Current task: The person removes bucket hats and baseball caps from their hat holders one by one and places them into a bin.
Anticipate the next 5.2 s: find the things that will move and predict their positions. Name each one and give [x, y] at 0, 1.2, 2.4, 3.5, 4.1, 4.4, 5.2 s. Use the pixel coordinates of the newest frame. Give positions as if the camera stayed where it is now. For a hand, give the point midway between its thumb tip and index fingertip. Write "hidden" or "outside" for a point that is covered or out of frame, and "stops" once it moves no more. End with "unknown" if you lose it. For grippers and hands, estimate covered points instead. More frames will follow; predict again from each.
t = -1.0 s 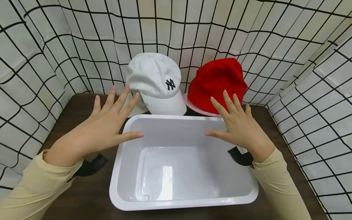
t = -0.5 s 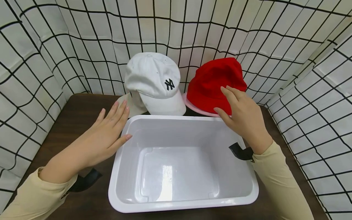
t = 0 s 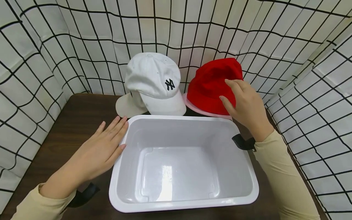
red bucket hat: [213, 86] [214, 87] [214, 89] [214, 82] [212, 83] [210, 86] [205, 99]
right hand: [217, 89] [217, 65] [216, 67] [221, 57] [221, 55] [219, 60] [211, 82]

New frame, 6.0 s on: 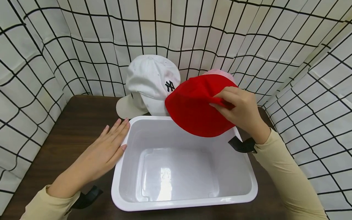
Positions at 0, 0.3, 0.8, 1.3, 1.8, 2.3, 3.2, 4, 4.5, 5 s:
red bucket hat: [199, 105] [191, 119] [191, 123] [192, 123] [186, 129] [179, 134] [173, 157] [171, 161] [177, 165] [177, 165]
right hand: [205, 102] [199, 116] [193, 141] [189, 149] [186, 157] [178, 161] [177, 182] [176, 183] [174, 174] [173, 165]

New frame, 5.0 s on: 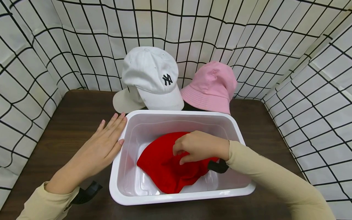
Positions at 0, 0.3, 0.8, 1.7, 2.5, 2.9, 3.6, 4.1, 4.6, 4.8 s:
right hand: [172, 160] [173, 155] [176, 145] [191, 124] [200, 109] [203, 104] [207, 94] [211, 91] [216, 85] [218, 82]

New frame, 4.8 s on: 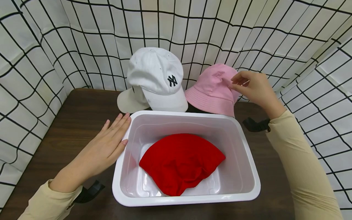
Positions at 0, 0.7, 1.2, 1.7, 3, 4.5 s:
pink bucket hat: [214, 89] [214, 89] [214, 89] [214, 89] [215, 89] [223, 79]
right hand: [223, 85] [228, 80] [227, 77] [223, 76] [223, 76] [235, 64]

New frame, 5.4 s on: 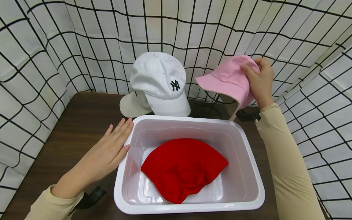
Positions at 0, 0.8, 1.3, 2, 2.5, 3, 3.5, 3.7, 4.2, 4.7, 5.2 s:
pink bucket hat: [232, 80] [234, 75] [238, 72] [231, 85] [229, 89] [224, 96] [221, 101] [219, 102] [217, 104] [214, 107] [211, 111]
right hand: [237, 64] [243, 58] [251, 53] [245, 64] [233, 72] [228, 83] [221, 96] [221, 100] [217, 108] [211, 118] [207, 128]

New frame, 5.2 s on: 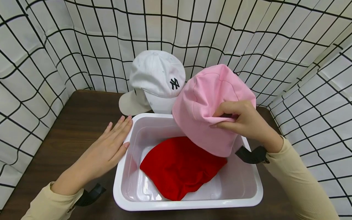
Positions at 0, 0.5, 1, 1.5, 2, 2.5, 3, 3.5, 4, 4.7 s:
pink bucket hat: [211, 109] [211, 114] [206, 122] [205, 123] [199, 125] [187, 135] [185, 145] [183, 152] [179, 159] [173, 169]
right hand: [206, 126] [201, 138] [194, 151] [198, 149] [186, 166] [183, 179] [187, 171] [180, 152] [172, 166] [172, 175]

